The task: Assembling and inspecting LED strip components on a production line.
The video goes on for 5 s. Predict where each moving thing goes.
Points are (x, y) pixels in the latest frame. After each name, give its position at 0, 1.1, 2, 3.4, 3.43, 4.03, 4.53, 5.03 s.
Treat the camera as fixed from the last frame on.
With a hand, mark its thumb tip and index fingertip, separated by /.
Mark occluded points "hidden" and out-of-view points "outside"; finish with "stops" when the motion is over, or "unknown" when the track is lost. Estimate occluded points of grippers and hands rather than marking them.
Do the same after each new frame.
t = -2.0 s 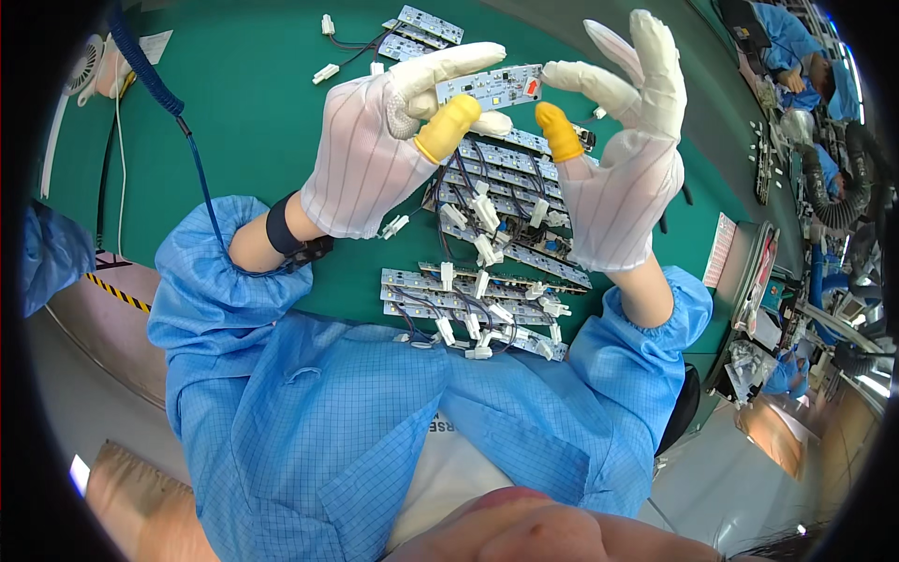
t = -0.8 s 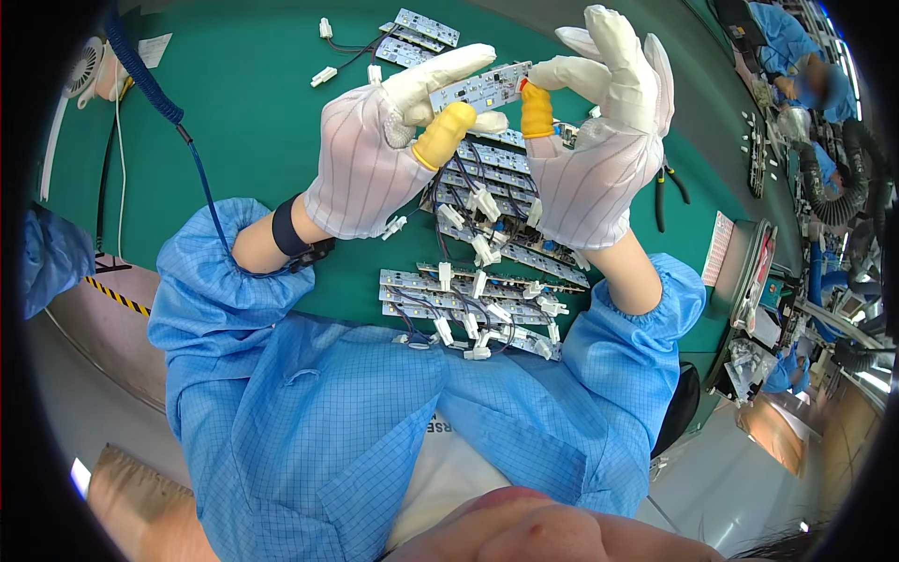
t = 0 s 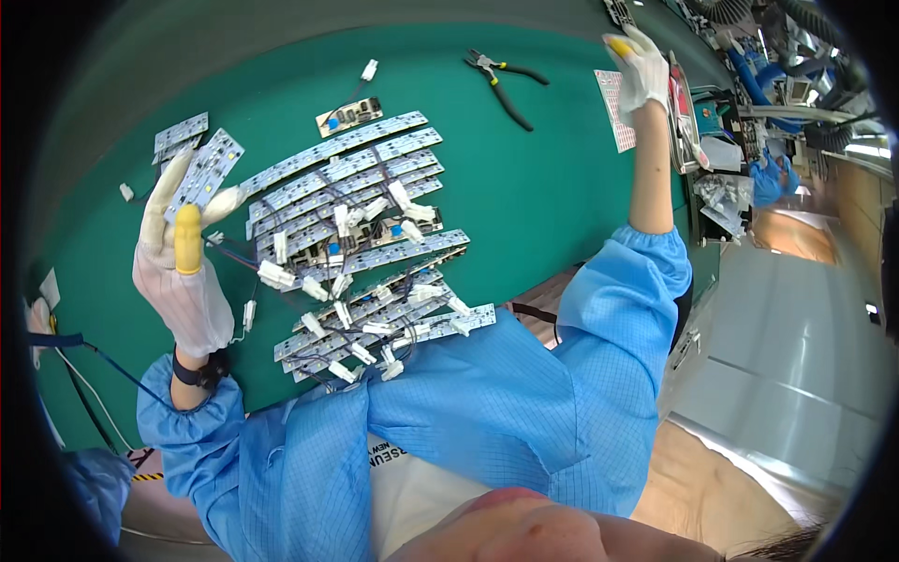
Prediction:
small LED circuit board with wire: (205, 174) (209, 170) (268, 189) (281, 183) (281, 183) (300, 190) (173, 103) (176, 116)
small LED circuit board with wire: (348, 117) (348, 117) (348, 117) (348, 117) (348, 117) (348, 117) (348, 117) (333, 98)
left hand: (188, 195)/(187, 149) (185, 202)/(181, 149) (239, 210)/(246, 144) (258, 224)/(234, 169) (257, 225)/(233, 171) (247, 222)/(261, 198) (143, 133)/(150, 98) (160, 159)/(143, 112)
right hand: (613, 60)/(610, 38) (623, 82)/(633, 72) (442, 95)/(435, 27) (319, 200)/(298, 131) (320, 200)/(299, 133) (347, 155)/(337, 169) (360, 83)/(348, 25) (347, 98)/(321, 40)

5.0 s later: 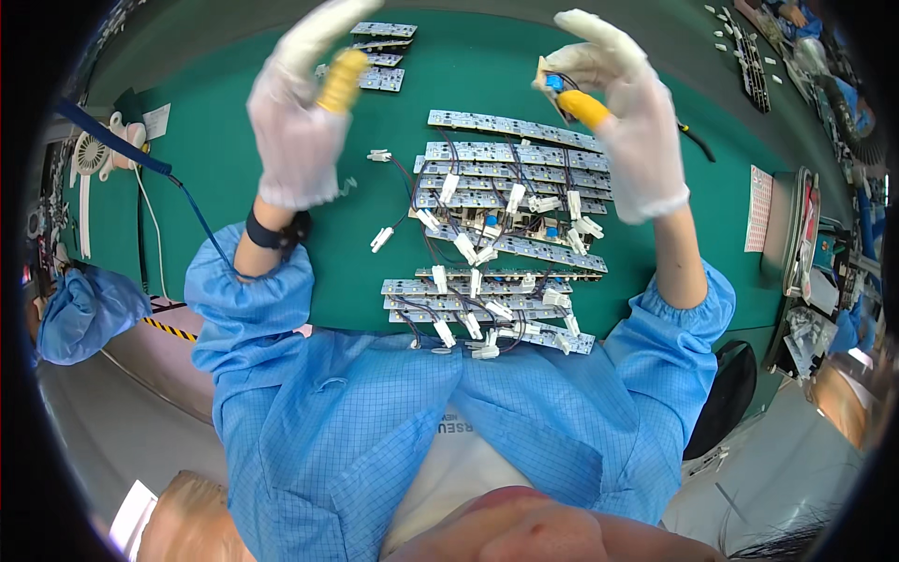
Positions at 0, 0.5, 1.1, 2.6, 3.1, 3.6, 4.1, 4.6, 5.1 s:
small LED circuit board with wire: (556, 89) (504, 153) (491, 138) (488, 134) (486, 126) (495, 139) (388, 26) hidden hidden
stack of small LED boards: (379, 65) (379, 65) (379, 65) (379, 65) (379, 65) (379, 65) (379, 65) (373, 69) outside
left hand: (369, 55)/(366, 5) (457, 154)/(460, 129) (459, 174)/(456, 106) (445, 164)/(439, 94) (442, 159)/(438, 101) (426, 158)/(424, 127) (359, 35)/(374, 6) (378, 64)/(421, 30) outside
right hand: (565, 94)/(555, 32) (533, 116)/(508, 75) (531, 156)/(517, 105) (533, 173)/(524, 100) (538, 156)/(517, 112) (573, 136)/(537, 140) (573, 89)/(559, 50) (594, 71)/(576, 50) (604, 69)/(587, 42)

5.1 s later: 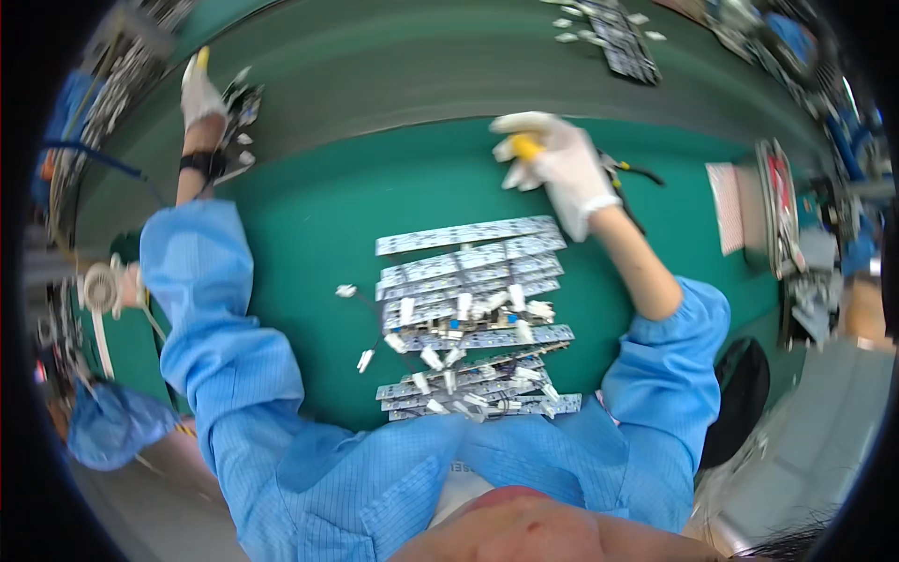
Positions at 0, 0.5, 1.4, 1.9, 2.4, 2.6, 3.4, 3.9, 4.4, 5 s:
stack of small LED boards: (242, 110) (243, 108) (206, 111) stops
batch of long LED strips: (621, 39) (605, 29) (453, 179) (471, 180) stops
pile of long LED strips: (475, 389) (475, 389) (475, 389) (475, 389) (476, 373) (470, 364) (435, 364) stops
left hand: (210, 78)/(210, 52) (248, 129)/(258, 120) (325, 244)/(333, 213) (426, 410)/(451, 368) (429, 410)/(457, 360) (424, 387)/(453, 348) (442, 341)/(490, 354) unknown
right hand: (530, 144)/(510, 122) (598, 56)/(631, 38) (527, 192)/(489, 138) (580, 318)/(551, 226) (515, 369)/(547, 322) (506, 364)/(545, 311) (454, 383)/(385, 396) unknown

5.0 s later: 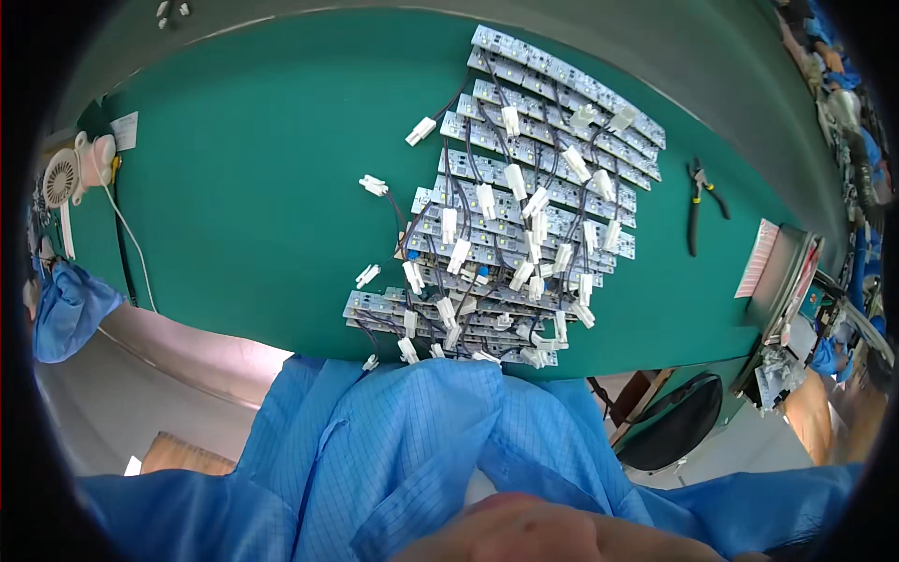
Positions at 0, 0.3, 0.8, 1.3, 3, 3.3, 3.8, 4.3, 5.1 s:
long LED strip with connectors: (573, 79) (573, 79) (573, 79) (573, 79) (573, 79) (573, 79) (573, 79) (573, 79) (551, 142)
left hand: (227, 1)/outside (247, 12)/outside (241, 22)/outside unknown
right hand: (735, 94)/(738, 91) (714, 108)/(715, 106) (707, 101)/(707, 99) unknown

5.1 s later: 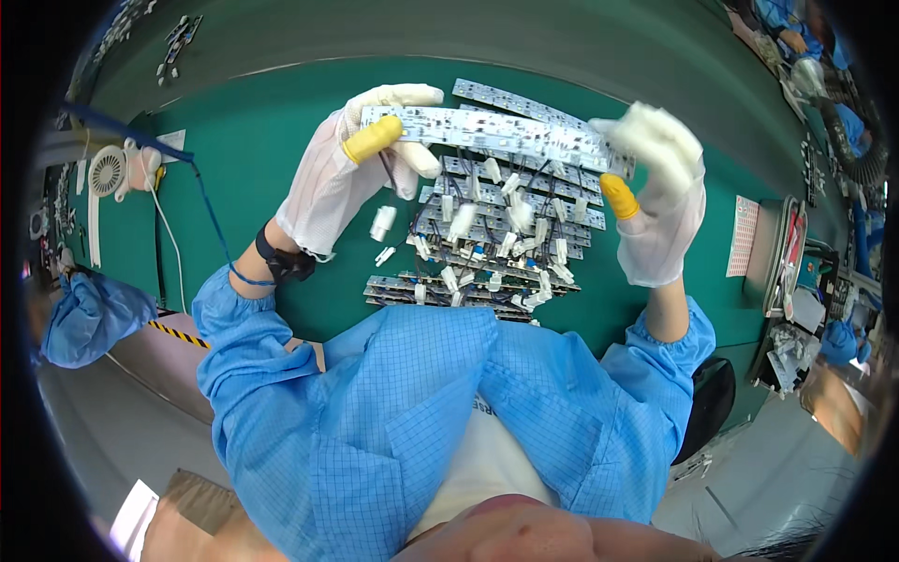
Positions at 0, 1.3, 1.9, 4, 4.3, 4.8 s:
long LED strip with connectors: (496, 133) (522, 140) (515, 143) (524, 176) (475, 152) (476, 142)
left hand: (388, 111)/(435, 103) (409, 193)/(407, 114) (395, 172)/(401, 110) (397, 196)/(411, 153) (387, 189)/(385, 124) (390, 177)/(388, 111)
right hand: (605, 169)/(618, 127) (696, 185)/(657, 124) (695, 194)/(655, 134) unknown

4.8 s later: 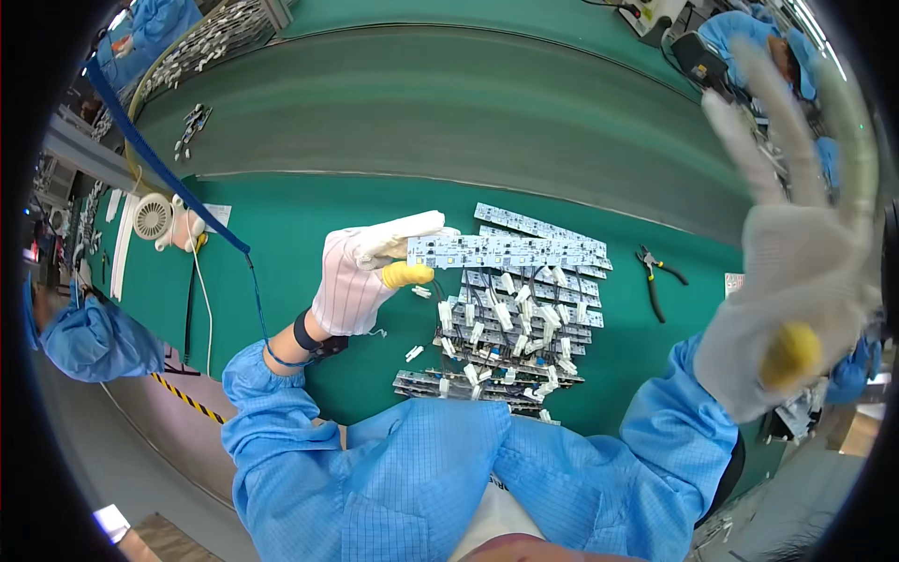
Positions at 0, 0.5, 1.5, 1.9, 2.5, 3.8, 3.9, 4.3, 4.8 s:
long LED strip with connectors: (508, 251) (534, 275) (540, 261) (537, 255) (534, 260) (523, 247) (522, 247) (529, 245) (518, 233)
left hand: (440, 274)/(440, 220) (449, 295)/(445, 240) (444, 279)/(447, 226) (431, 239)/(433, 198) (453, 282)/(454, 223) (425, 253)/(424, 194) (434, 261)/(434, 211) (423, 220)/(437, 200) (413, 207)/(447, 198)
right hand: (789, 291)/(825, 93) (651, 267)/(622, 245) (652, 276)/(632, 238) (649, 292)/(620, 245) (653, 268)/(626, 235) (636, 263)/(610, 231) (637, 258)/(609, 232) (648, 276)/(608, 254) (623, 261)/(594, 237)

